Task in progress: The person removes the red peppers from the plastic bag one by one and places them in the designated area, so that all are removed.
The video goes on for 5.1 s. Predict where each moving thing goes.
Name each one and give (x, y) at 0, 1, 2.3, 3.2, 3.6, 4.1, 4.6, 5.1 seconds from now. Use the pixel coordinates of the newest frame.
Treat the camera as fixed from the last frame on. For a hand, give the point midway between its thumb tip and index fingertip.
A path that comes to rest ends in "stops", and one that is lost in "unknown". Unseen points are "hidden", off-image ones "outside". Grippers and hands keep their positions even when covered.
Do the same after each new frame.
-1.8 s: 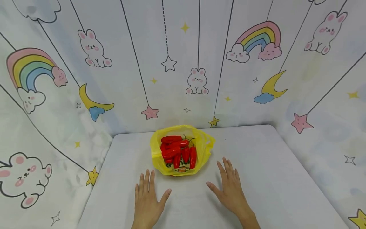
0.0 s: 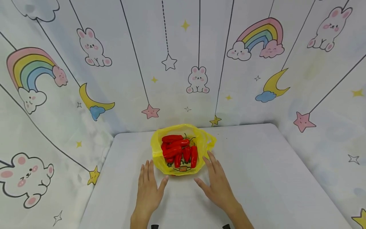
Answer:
right hand: (200, 169) (192, 168) (186, 163) (181, 158) (180, 156) (177, 155) stops

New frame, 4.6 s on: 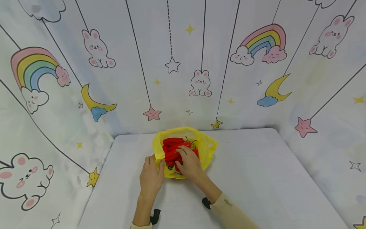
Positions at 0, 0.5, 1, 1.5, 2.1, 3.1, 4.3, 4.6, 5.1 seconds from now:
red chili pepper: (173, 154) (173, 155) (174, 154) (174, 154) (177, 151) (180, 148) (186, 143) (190, 141) (197, 139)
right hand: (177, 157) (177, 156) (179, 155) (179, 155) (181, 153) (186, 150) (195, 147) (198, 146) (205, 144)

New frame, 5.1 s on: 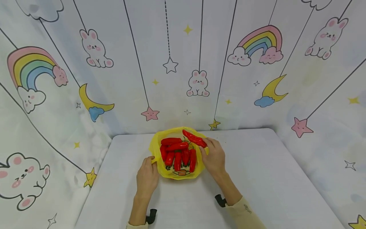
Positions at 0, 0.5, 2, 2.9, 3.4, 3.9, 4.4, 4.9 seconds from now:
red chili pepper: (194, 139) (202, 137) (227, 138) (235, 141) (240, 143) (244, 146) stops
right hand: (202, 144) (209, 142) (233, 144) (241, 147) (246, 149) (250, 152) stops

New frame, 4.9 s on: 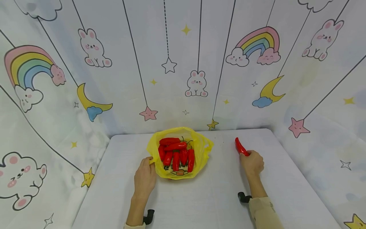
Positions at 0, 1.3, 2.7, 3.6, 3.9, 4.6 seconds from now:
right hand: (247, 154) (246, 146) (221, 144) (192, 155) (191, 156) (192, 161)

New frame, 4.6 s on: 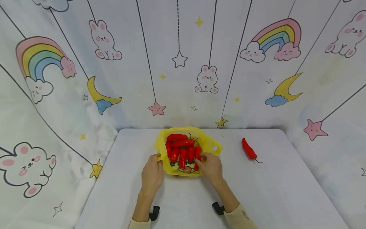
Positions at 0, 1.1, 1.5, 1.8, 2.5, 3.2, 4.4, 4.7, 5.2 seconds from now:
red chili pepper: (198, 156) (198, 156) (198, 156) (198, 156) (199, 155) (201, 155) (197, 155) (201, 152) (205, 151)
right hand: (199, 159) (199, 162) (200, 163) (201, 163) (203, 162) (205, 161) (202, 162) (206, 160) (210, 158)

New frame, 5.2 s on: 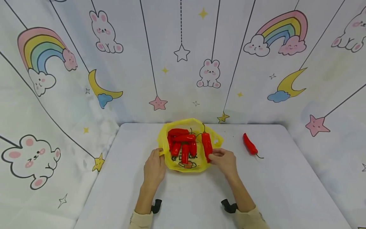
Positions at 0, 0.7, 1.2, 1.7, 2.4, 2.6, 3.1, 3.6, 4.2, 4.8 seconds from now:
red chili pepper: (207, 146) (221, 142) (232, 141) (235, 142) (240, 145) stops
right hand: (211, 153) (225, 148) (236, 147) (240, 147) (245, 151) (246, 152) (249, 153) (249, 154) (250, 153) (253, 144)

